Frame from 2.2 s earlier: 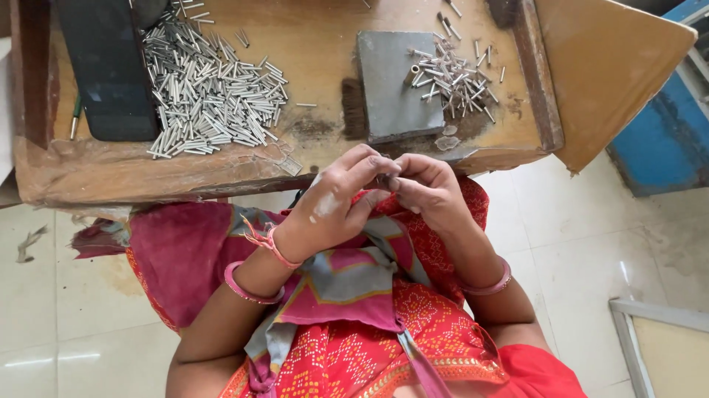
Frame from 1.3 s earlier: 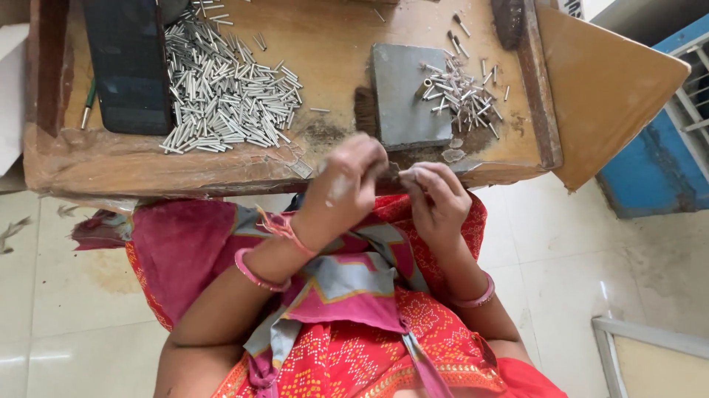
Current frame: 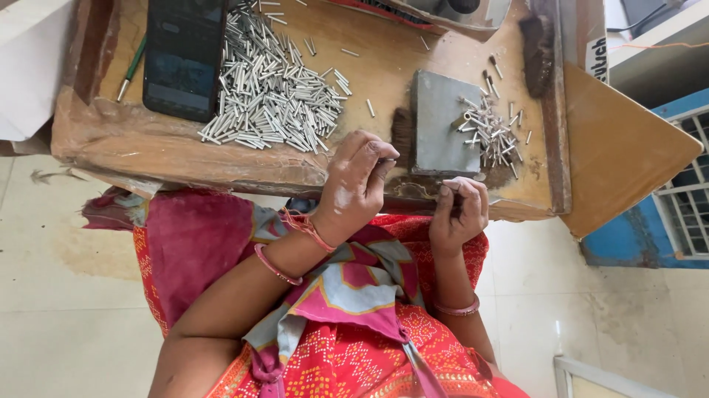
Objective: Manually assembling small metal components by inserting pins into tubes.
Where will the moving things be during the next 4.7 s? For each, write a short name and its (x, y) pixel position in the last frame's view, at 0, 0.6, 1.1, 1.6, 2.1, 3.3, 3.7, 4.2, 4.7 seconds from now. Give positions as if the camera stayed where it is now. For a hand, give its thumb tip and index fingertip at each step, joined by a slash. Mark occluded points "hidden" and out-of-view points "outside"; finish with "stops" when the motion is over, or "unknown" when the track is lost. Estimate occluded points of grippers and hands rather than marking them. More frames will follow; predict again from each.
left hand: (386, 163)/(391, 154) (403, 185)/(408, 179) (411, 203)/(419, 199) (416, 213)/(423, 206) (413, 218)/(422, 209) (408, 220)/(423, 210) (406, 222)/(423, 211) (405, 221)/(421, 211) (401, 225)/(419, 214)
right hand: (448, 183)/(450, 181) (442, 183)/(446, 180) (441, 187)/(449, 186) (439, 192)/(446, 192) (436, 194)/(444, 194) (434, 202)/(444, 201) (432, 205)/(442, 202) stops

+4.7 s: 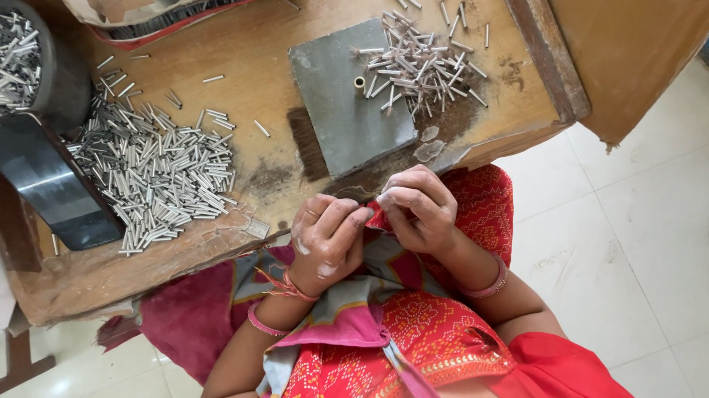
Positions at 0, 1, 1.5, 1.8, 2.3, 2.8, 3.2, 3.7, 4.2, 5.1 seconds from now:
short brass tube: (359, 85) (359, 85) (359, 85) (359, 85) (359, 85) (359, 85) (359, 85) (359, 85) (359, 85) (363, 122)
small tuft of brown bristles: hidden hidden hidden hidden hidden (379, 209) (390, 206) (380, 209) (379, 171) (378, 96)
left hand: (357, 224)/(367, 210) (357, 227)/(366, 212) (357, 226)/(366, 211) (357, 227)/(365, 211) (358, 228)/(367, 212) (367, 219)/(362, 217) (320, 190)/(317, 187) (372, 227)/(375, 222) (387, 215)/(390, 213) (372, 124)/(361, 115)
right hand: (380, 196)/(387, 193) (381, 201)/(386, 197) (381, 200)/(384, 198) (380, 202)/(383, 198) (381, 204)/(385, 202) (385, 209)/(394, 192) (401, 201)/(400, 195) (397, 210)/(394, 198) (386, 221)/(390, 216) (384, 100)/(383, 96)

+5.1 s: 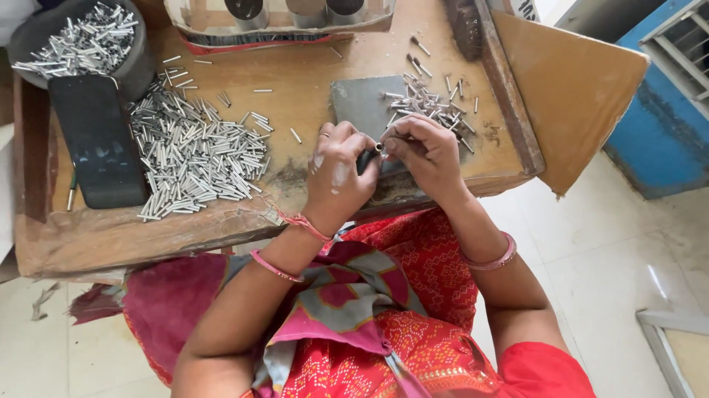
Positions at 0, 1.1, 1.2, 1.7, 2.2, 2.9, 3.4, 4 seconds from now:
small tuft of brown bristles: (384, 138) (384, 141) (384, 141) (384, 196) (364, 213) (372, 218) (372, 225) (372, 234)
left hand: (377, 159)/(370, 150) (380, 159)/(373, 150) (378, 162)/(371, 145) (373, 194)/(366, 196) (361, 209)/(358, 205) (335, 199)/(335, 191) (351, 228)/(352, 221) (355, 232)/(352, 228)
right hand: (388, 142)/(388, 139) (380, 142)/(386, 132) (388, 133)/(396, 128) (428, 174)/(418, 177) (377, 213)/(375, 209) (374, 220)/(377, 215) (375, 218)/(371, 222) (387, 231)/(383, 226)

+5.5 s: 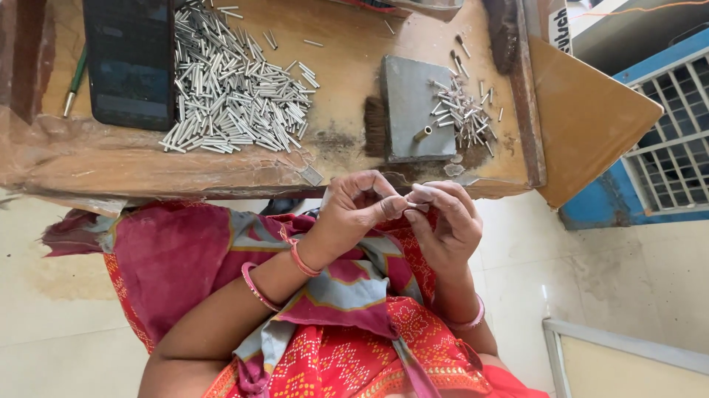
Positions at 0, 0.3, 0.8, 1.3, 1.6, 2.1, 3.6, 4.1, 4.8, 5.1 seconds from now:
left hand: (401, 204)/(398, 207) (404, 207)/(392, 212) (405, 215)/(397, 213) (410, 212)/(398, 221) (409, 220)/(393, 224) (407, 219)/(398, 218) (405, 217)/(393, 219) (407, 218)/(395, 217) (413, 222)/(400, 219) (412, 225)/(401, 221)
right hand: (406, 206)/(419, 191) (407, 210)/(415, 205) (407, 213)/(416, 213) (413, 219)/(432, 222) (410, 226)/(424, 224) (408, 219)/(414, 215) (401, 223)/(405, 219) (398, 225)/(400, 222) (395, 231)/(400, 228) (396, 232)/(401, 229)

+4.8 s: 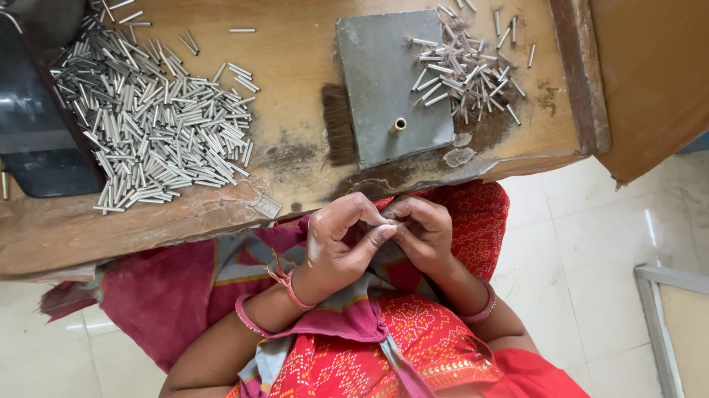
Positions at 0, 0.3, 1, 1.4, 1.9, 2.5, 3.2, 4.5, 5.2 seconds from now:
small tuft of brown bristles: hidden hidden hidden (392, 227) hidden hidden hidden (390, 205) (306, 167)
left hand: (392, 228)/(375, 226) (392, 230)/(377, 227) (384, 222)/(376, 228) (386, 225)/(375, 235) (367, 201)/(354, 209) (344, 141)/(339, 81) (322, 78)/(318, 77) (380, 203)/(378, 203) (296, 163)/(288, 170)
right hand: (385, 225)/(392, 220) (387, 226)/(393, 222) (389, 228)/(397, 218) (392, 226)/(400, 221) (380, 203)/(382, 201) (385, 100)/(378, 88) (336, 108)/(333, 91) (398, 203)/(407, 185) (370, 162)/(371, 157)

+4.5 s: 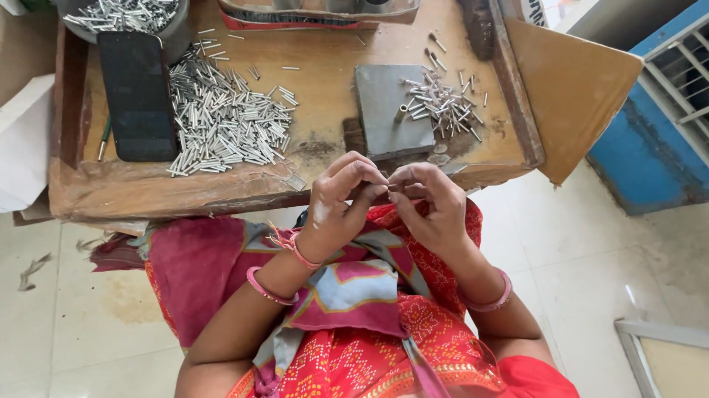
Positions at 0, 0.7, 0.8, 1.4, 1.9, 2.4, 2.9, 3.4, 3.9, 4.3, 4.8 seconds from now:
small tuft of brown bristles: (389, 188) (328, 157) (339, 165) (369, 189) hidden hidden hidden hidden hidden hidden hidden
left hand: (381, 185)/(380, 182) (320, 156)/(315, 157) (330, 161)/(327, 162) (365, 190)/(361, 192) (344, 155)/(348, 144) (350, 97)/(346, 90) (385, 133)/(352, 94) (394, 165)/(344, 107) (370, 151)/(344, 118) (360, 129)/(336, 94) (354, 92)/(352, 78)
right hand: (394, 190)/(401, 174) (373, 166)/(374, 159) (363, 167)/(362, 155) (373, 191)/(375, 187) (416, 156)/(417, 157) (418, 159)/(418, 160) (416, 163)/(420, 160) stops

